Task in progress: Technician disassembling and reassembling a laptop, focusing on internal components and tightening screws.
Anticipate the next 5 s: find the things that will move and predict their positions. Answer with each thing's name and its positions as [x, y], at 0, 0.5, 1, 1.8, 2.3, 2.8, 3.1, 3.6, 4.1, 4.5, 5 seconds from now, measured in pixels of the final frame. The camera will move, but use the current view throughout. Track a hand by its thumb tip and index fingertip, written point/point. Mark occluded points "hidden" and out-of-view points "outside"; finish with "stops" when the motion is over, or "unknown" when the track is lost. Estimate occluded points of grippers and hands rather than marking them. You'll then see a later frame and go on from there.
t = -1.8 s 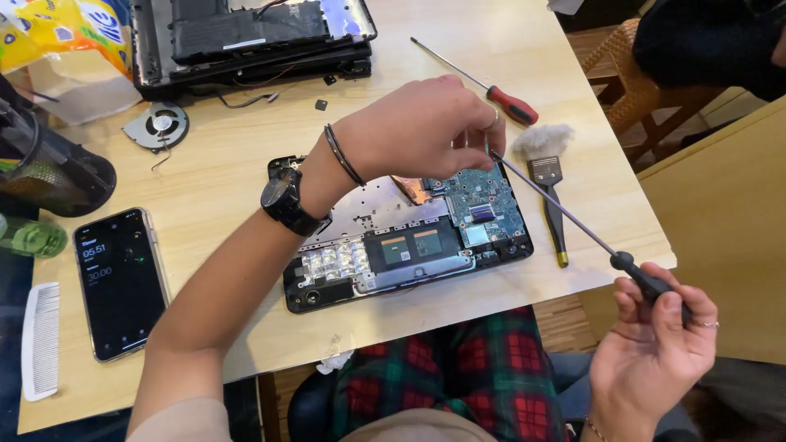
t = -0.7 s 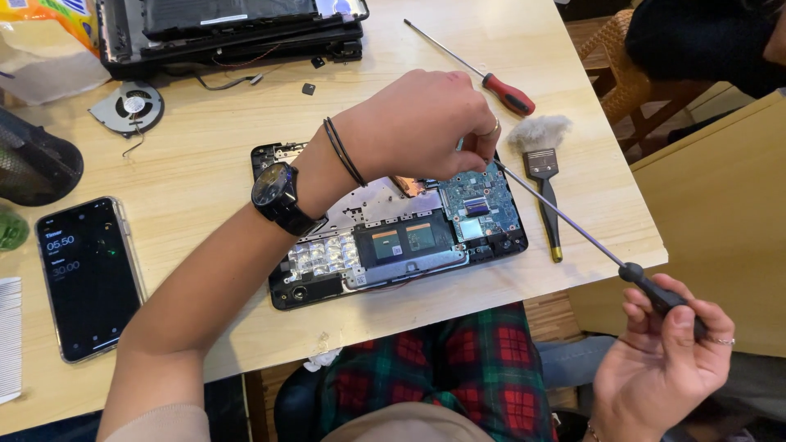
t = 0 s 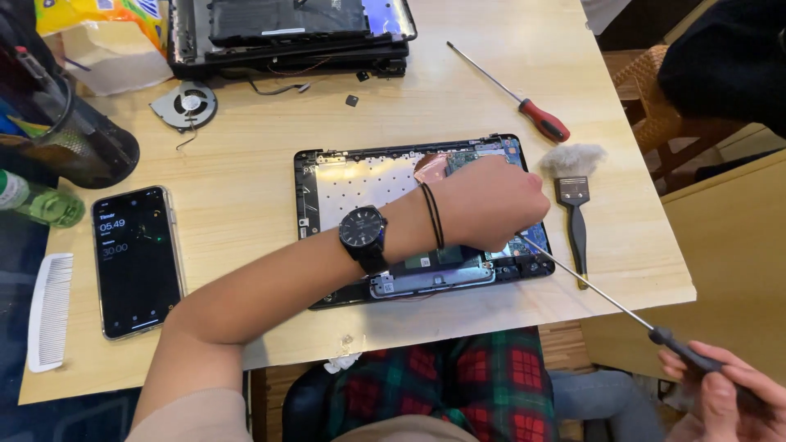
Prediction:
long black-handled screwdriver: [660, 335] [672, 353] [668, 354] [702, 276] [766, 290] [746, 341] [759, 361] [777, 375] [762, 359] [761, 358] [743, 349]
left hand: [494, 213]/[500, 223] [500, 224]/[496, 235] [494, 223]/[501, 234] [528, 211]/[521, 220] [508, 197]/[528, 199] [535, 181]/[543, 181] [564, 208]/[604, 184] [582, 190]/[609, 192] [582, 183]/[603, 185] [582, 185]/[602, 186] [576, 185]/[595, 182]
right hand: [718, 373]/[728, 369] [737, 399]/[749, 397] [732, 397]/[736, 401] outside/[760, 287] outside outside outside outside outside outside outside

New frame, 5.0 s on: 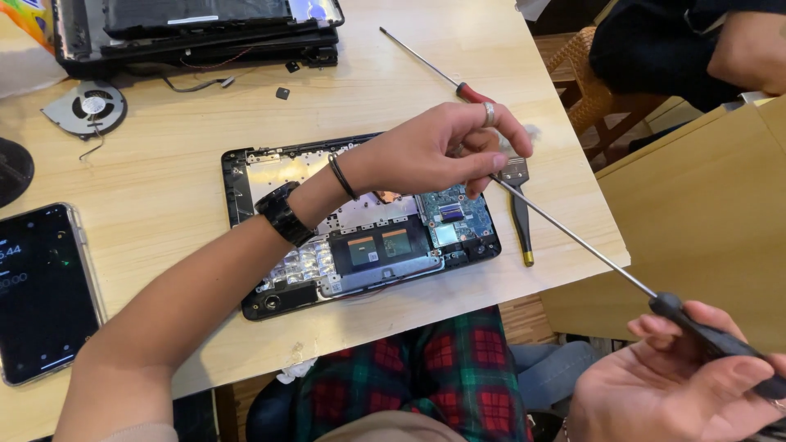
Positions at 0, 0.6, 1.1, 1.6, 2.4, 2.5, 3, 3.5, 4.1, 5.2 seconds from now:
long black-handled screwdriver: [666, 304] [590, 247] [560, 231] [594, 242] [682, 299] [688, 301] [705, 317] [718, 329] [678, 289] [571, 227]
left hand: [506, 163]/[524, 158] [418, 211]/[448, 164] [416, 211]/[447, 163] [415, 207]/[443, 160] [463, 214]/[464, 215] [463, 214]/[464, 215] [474, 220]/[477, 219] [480, 223]/[481, 223] [464, 217]/[464, 217] [419, 227]/[459, 180]
right hand: [761, 368]/[765, 346] [692, 259]/[691, 229] [652, 239]/[660, 210] [696, 269]/[642, 256] [728, 323]/[700, 305] [723, 310]/[710, 316] [741, 330]/[728, 319] [766, 352]/[750, 333] outside/[722, 308] [661, 228]/[636, 222]

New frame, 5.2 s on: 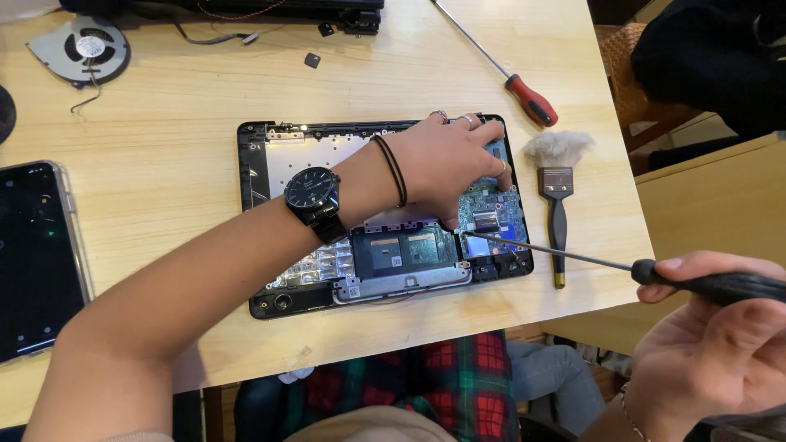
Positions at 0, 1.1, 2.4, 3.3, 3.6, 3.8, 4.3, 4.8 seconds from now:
long black-handled screwdriver: [642, 271] [614, 270] [647, 271] [594, 178] [606, 191] [601, 179] [563, 177] [570, 185]
left hand: [451, 234]/[502, 187] [452, 234]/[504, 186] [452, 233]/[505, 187] [556, 225]/[533, 199] [535, 206]/[526, 219] [552, 222]/[530, 204] [526, 211]/[514, 207] [513, 191]/[504, 212]
right hand: [770, 299]/[722, 278] [690, 280]/[682, 273] [758, 290]/[753, 274] [571, 114]/[655, 123] [645, 190]/[680, 88] [625, 148]/[677, 143] [557, 156]/[725, 163] [575, 190]/[728, 170]

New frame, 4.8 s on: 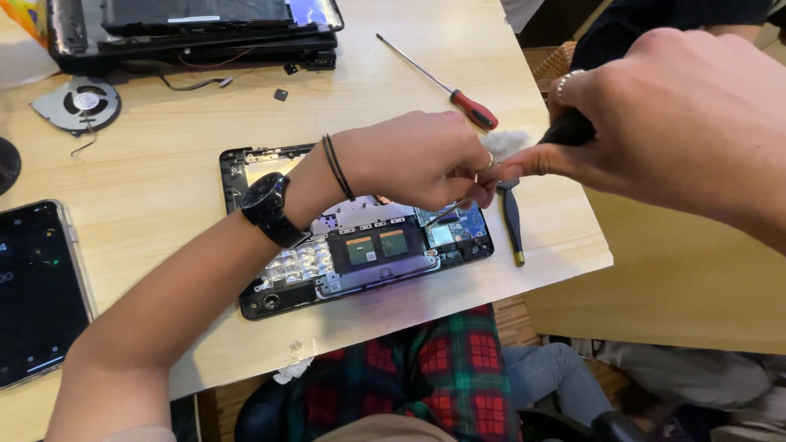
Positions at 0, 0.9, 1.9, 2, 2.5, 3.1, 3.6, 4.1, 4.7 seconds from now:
long black-handled screwdriver: [506, 171] [490, 163] [485, 167] [490, 179] [493, 185] [496, 175] [495, 180] [513, 178] [576, 244]
left hand: [462, 182]/[459, 201] [454, 198]/[447, 222] [437, 200]/[444, 226] [441, 205]/[453, 227] [483, 215]/[458, 220] [468, 210]/[453, 219] [485, 215]/[455, 226] [384, 119]/[386, 80] [319, 94]/[306, 84]
right hand: [510, 174]/[622, 142] [473, 157]/[510, 112] [532, 127]/[526, 30] [476, 143]/[507, 109] [497, 132]/[526, 133] [545, 148]/[562, 83] [547, 146]/[549, 116] [536, 103]/[549, 178] [613, 228]/[600, 229]

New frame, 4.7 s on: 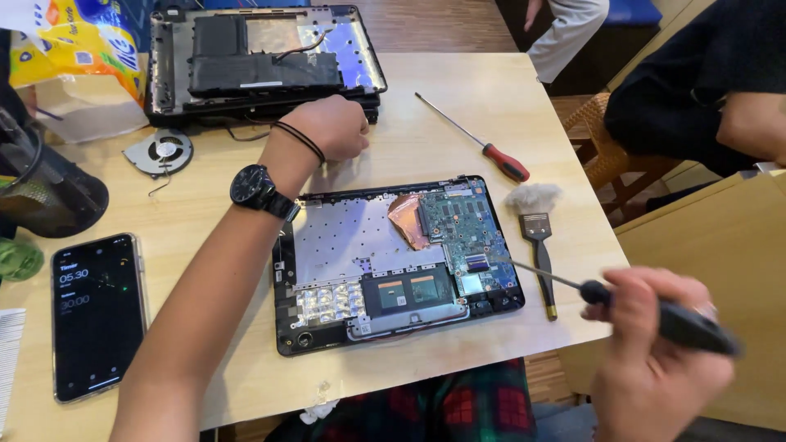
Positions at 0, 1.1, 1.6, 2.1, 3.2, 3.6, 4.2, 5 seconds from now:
long black-handled screwdriver: [593, 292] [692, 412] [654, 404] [634, 400] [666, 367] [679, 353] [456, 124] [460, 134]
black L-shaped laptop battery: [260, 70] [307, 53] [371, 196] [385, 273] [377, 278] [370, 282] [374, 280] [367, 280]
left hand: [356, 142]/[346, 134] [309, 78]/[297, 26] [397, 263]/[415, 188] [390, 308]/[405, 268] [410, 307]/[405, 283] [400, 305]/[404, 286] [416, 208]/[405, 199] [401, 199]/[392, 195]
right hand: [630, 279]/[618, 278] [753, 437]/[714, 419] unknown

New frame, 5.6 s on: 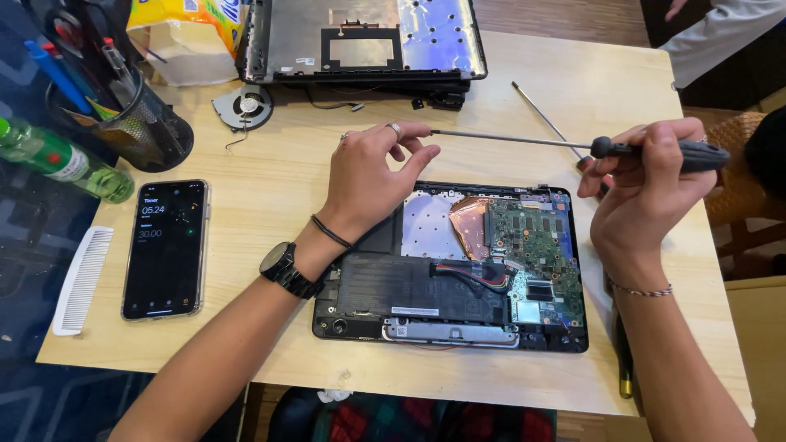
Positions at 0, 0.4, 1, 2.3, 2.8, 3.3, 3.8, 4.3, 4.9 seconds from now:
long black-handled screwdriver: [601, 147] [600, 149] [601, 148] [601, 147] [609, 145] [627, 154] [636, 149] stops
left hand: [436, 150]/[427, 136] [425, 145]/[424, 149] [436, 147]/[427, 136] [430, 147]/[427, 142] [432, 147]/[428, 141] [420, 163]/[413, 164] [448, 164]/[445, 167] [449, 166]/[449, 155] [453, 166]/[452, 166]
right hand: [655, 128]/[640, 148] [655, 130]/[640, 149] [652, 128]/[635, 149] [656, 124]/[637, 146] [665, 122]/[647, 143] [683, 119]/[672, 142] [696, 117]/[683, 143] [701, 118]/[683, 141] [701, 121]/[690, 137]

